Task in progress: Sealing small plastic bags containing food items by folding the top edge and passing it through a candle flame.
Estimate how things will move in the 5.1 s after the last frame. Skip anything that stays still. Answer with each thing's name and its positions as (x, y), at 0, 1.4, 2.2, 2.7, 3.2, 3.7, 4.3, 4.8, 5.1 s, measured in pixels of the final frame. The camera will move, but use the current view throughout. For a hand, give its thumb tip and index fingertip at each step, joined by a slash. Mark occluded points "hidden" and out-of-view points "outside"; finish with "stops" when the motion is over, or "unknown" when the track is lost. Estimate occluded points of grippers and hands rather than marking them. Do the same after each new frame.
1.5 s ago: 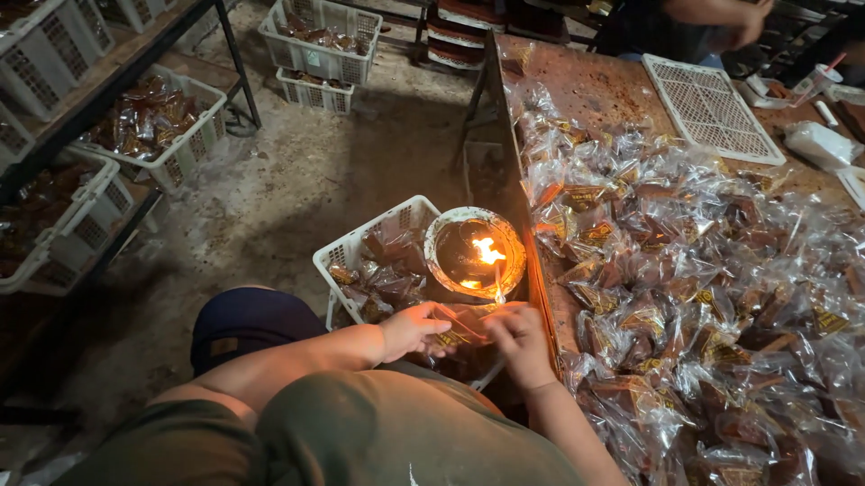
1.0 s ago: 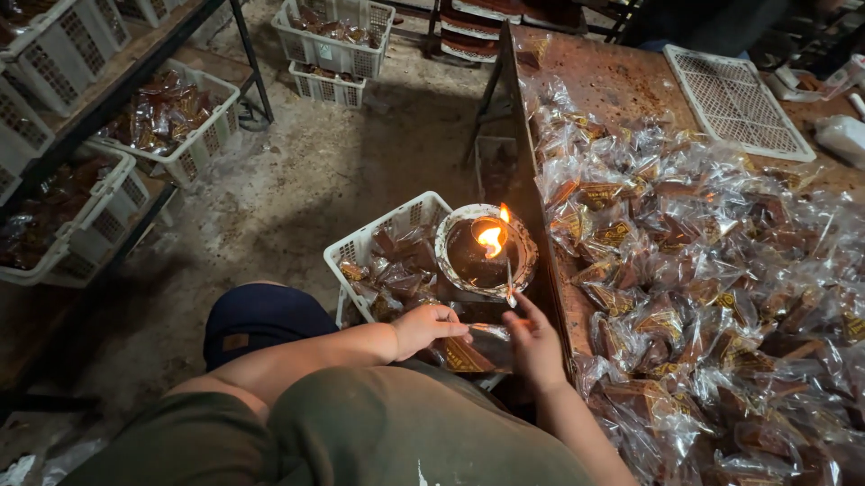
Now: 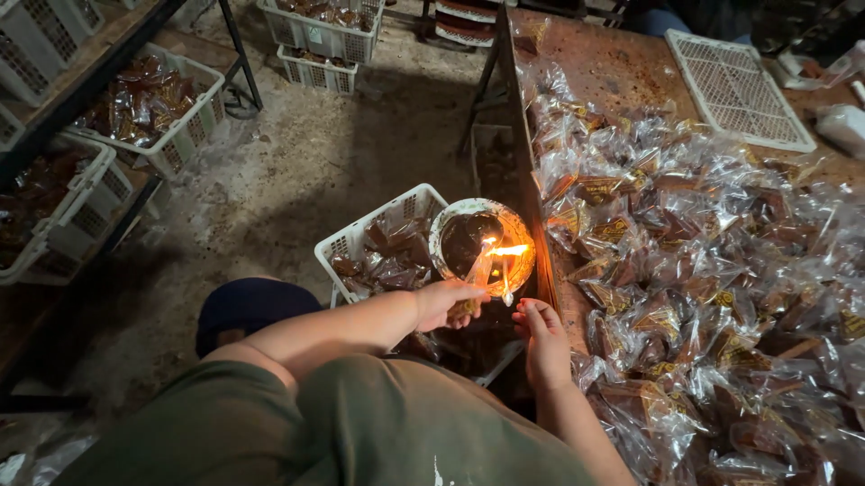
clear bag of brown cake with yellow label: (469, 294) (427, 339) hidden hidden hidden hidden hidden hidden hidden
clear bag of brown cake with yellow label: hidden hidden (612, 325) (615, 310) (612, 308) (616, 308) (463, 318) (460, 346) (458, 343)
left hand: (484, 291)/(485, 300) (440, 317)/(422, 304) (446, 332)/(442, 322) (443, 322)/(442, 314) (441, 324)/(439, 317) (450, 326)/(449, 313) (457, 327)/(450, 301) (462, 329)/(461, 329) (457, 323)/(454, 323)
right hand: (529, 303)/(524, 301) (491, 312)/(489, 334) (591, 335)/(612, 308) (616, 327)/(635, 305) (597, 327)/(595, 301) (592, 303)/(615, 301) (490, 318)/(496, 317) (477, 335)/(482, 306) (470, 339)/(474, 328)

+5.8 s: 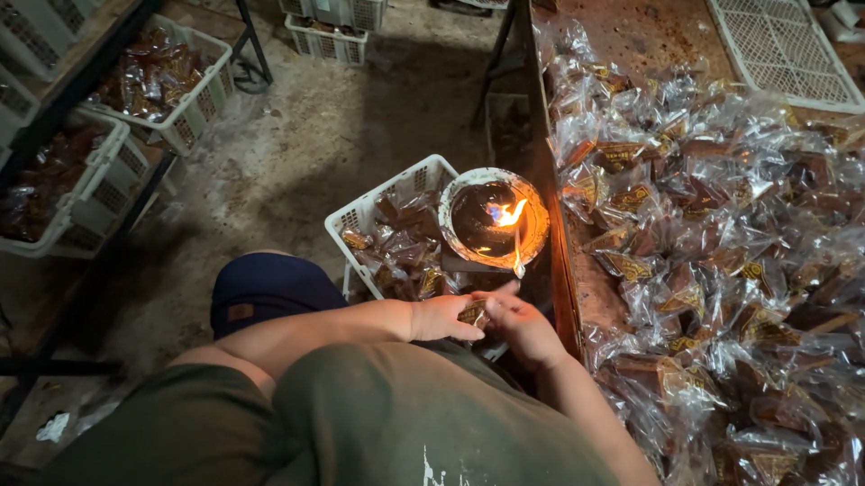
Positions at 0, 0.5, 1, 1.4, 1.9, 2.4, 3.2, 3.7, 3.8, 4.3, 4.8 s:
clear bag of brown cake with yellow label: (476, 315) (483, 247) (471, 290) (438, 282) hidden hidden hidden hidden hidden hidden hidden
clear bag of brown cake with yellow label: hidden hidden hidden hidden (526, 291) (478, 289) (468, 324) (475, 310) (474, 317) (485, 279) (496, 275)
left hand: (485, 339)/(484, 305) (484, 256)/(485, 269) (471, 300)/(471, 274) (451, 289)/(432, 276) (466, 309)/(460, 269) (460, 305)/(453, 284) (465, 319)/(469, 306) (465, 309)/(466, 286) (478, 343)/(479, 307) (476, 303)/(475, 304) (486, 300)/(485, 301)
right hand: (495, 296)/(493, 288) (543, 276)/(533, 273) (491, 297)/(492, 304) (590, 276)/(608, 274) (533, 289)/(532, 282) (510, 285)/(518, 280) (489, 306)/(524, 263) (496, 293)/(496, 311) (500, 291)/(500, 306) (553, 274)/(542, 266) (518, 279)/(507, 277)

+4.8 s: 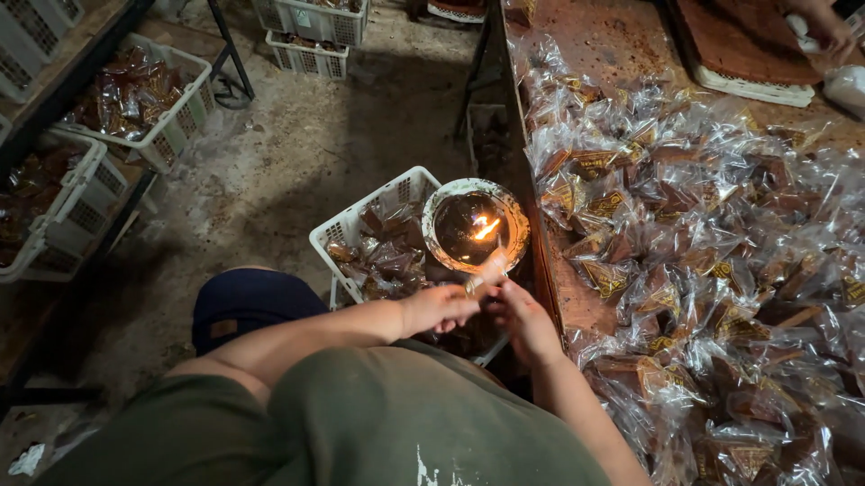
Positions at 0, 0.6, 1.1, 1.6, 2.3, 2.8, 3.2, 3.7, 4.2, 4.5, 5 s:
clear bag of brown cake with yellow label: (484, 279) (421, 300) (411, 297) (411, 297) (411, 297) (411, 297) (411, 297) hidden hidden hidden hidden
clear bag of brown cake with yellow label: hidden hidden hidden hidden hidden (663, 299) (659, 296) (449, 313) (439, 293) (440, 292) (434, 297)
left hand: (475, 304)/(474, 305) (418, 291)/(419, 290) (381, 260)/(374, 256) (387, 269)/(389, 272) (362, 266)/(364, 266) (355, 269)/(354, 265) (393, 265)/(398, 259) (444, 284)/(467, 315) (433, 296)/(441, 285) (424, 276)/(442, 277) (422, 276)/(447, 294)
right hand: (505, 282)/(495, 280) (497, 300)/(491, 310) (554, 355)/(580, 334) (546, 360)/(576, 341) (545, 355)/(574, 334) (638, 314)/(656, 296) (694, 310)/(686, 310) (469, 312)/(469, 316) (458, 312)/(472, 326) (461, 307)/(464, 304) (463, 309)/(457, 308)

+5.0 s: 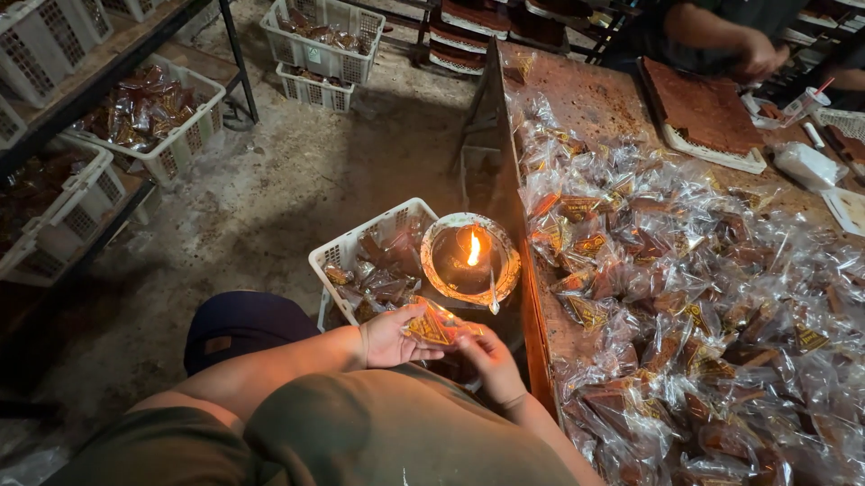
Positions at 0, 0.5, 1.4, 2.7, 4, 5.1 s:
clear bag of brown cake with yellow label: (435, 327) (431, 342) (432, 347) (452, 345) (426, 345) hidden
clear bag of brown cake with yellow label: (584, 311) (584, 311) (584, 311) (584, 311) (584, 311) (445, 330)
left hand: (426, 306)/(448, 325) (434, 321)/(443, 329) (436, 324)/(437, 332) (451, 363)/(454, 338) (442, 329)/(427, 314) (439, 328)/(437, 321)
right hand: (463, 341)/(457, 340) (459, 343)/(446, 345) (459, 343)/(451, 325) (472, 335)/(470, 352) (492, 323)/(493, 324) (471, 331)/(471, 336)

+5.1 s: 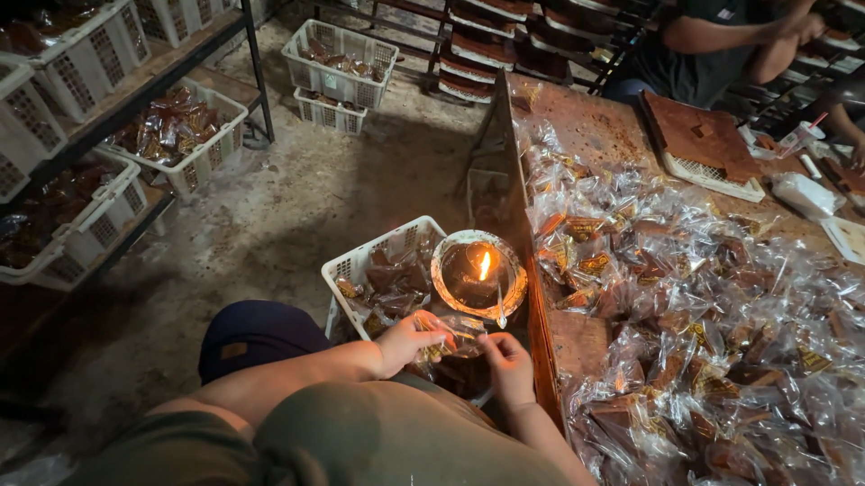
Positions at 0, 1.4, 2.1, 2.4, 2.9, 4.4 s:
clear bag of brown cake with yellow label: (451, 337) (462, 349) (462, 307) (483, 326) (430, 350) hidden
left hand: (445, 337)/(443, 330) (458, 384)/(453, 356) (472, 315)/(467, 326) (475, 351)/(469, 352) (438, 334)/(428, 331) (444, 337)/(442, 334)
right hand: (476, 342)/(476, 347) (502, 330)/(494, 334) (520, 324)/(513, 320) (490, 323)/(480, 321) (512, 325)/(516, 327) (483, 342)/(484, 350)

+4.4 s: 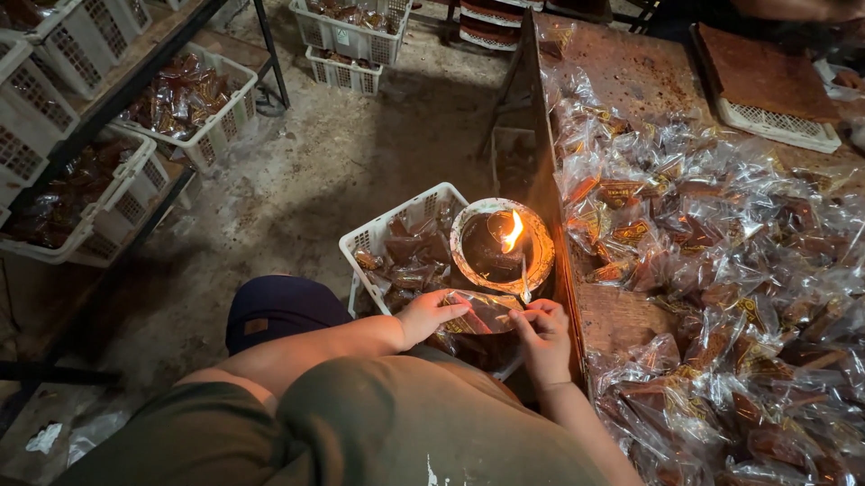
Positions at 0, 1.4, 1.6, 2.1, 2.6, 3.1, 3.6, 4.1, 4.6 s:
clear bag of brown cake with yellow label: (478, 313) (484, 336) (499, 311) (505, 299) (466, 338) hidden hidden hidden hidden
clear bag of brown cake with yellow label: hidden hidden hidden hidden hidden (733, 338) (705, 329) (593, 312) (492, 309)
left hand: (466, 311)/(464, 308) (490, 361)/(490, 330) (490, 331)/(486, 329) (499, 319)/(493, 322) (477, 323)/(478, 314) (452, 310)/(451, 300) (466, 316)/(470, 309) (483, 308)/(488, 302) (473, 312)/(475, 293)
right hand: (508, 316)/(509, 324) (498, 320)/(491, 318) (544, 301)/(537, 294) (524, 304)/(514, 300) (501, 321)/(500, 332) (706, 334)/(760, 336) (705, 329)/(742, 328) (573, 327)/(599, 300) (545, 314)/(539, 313)

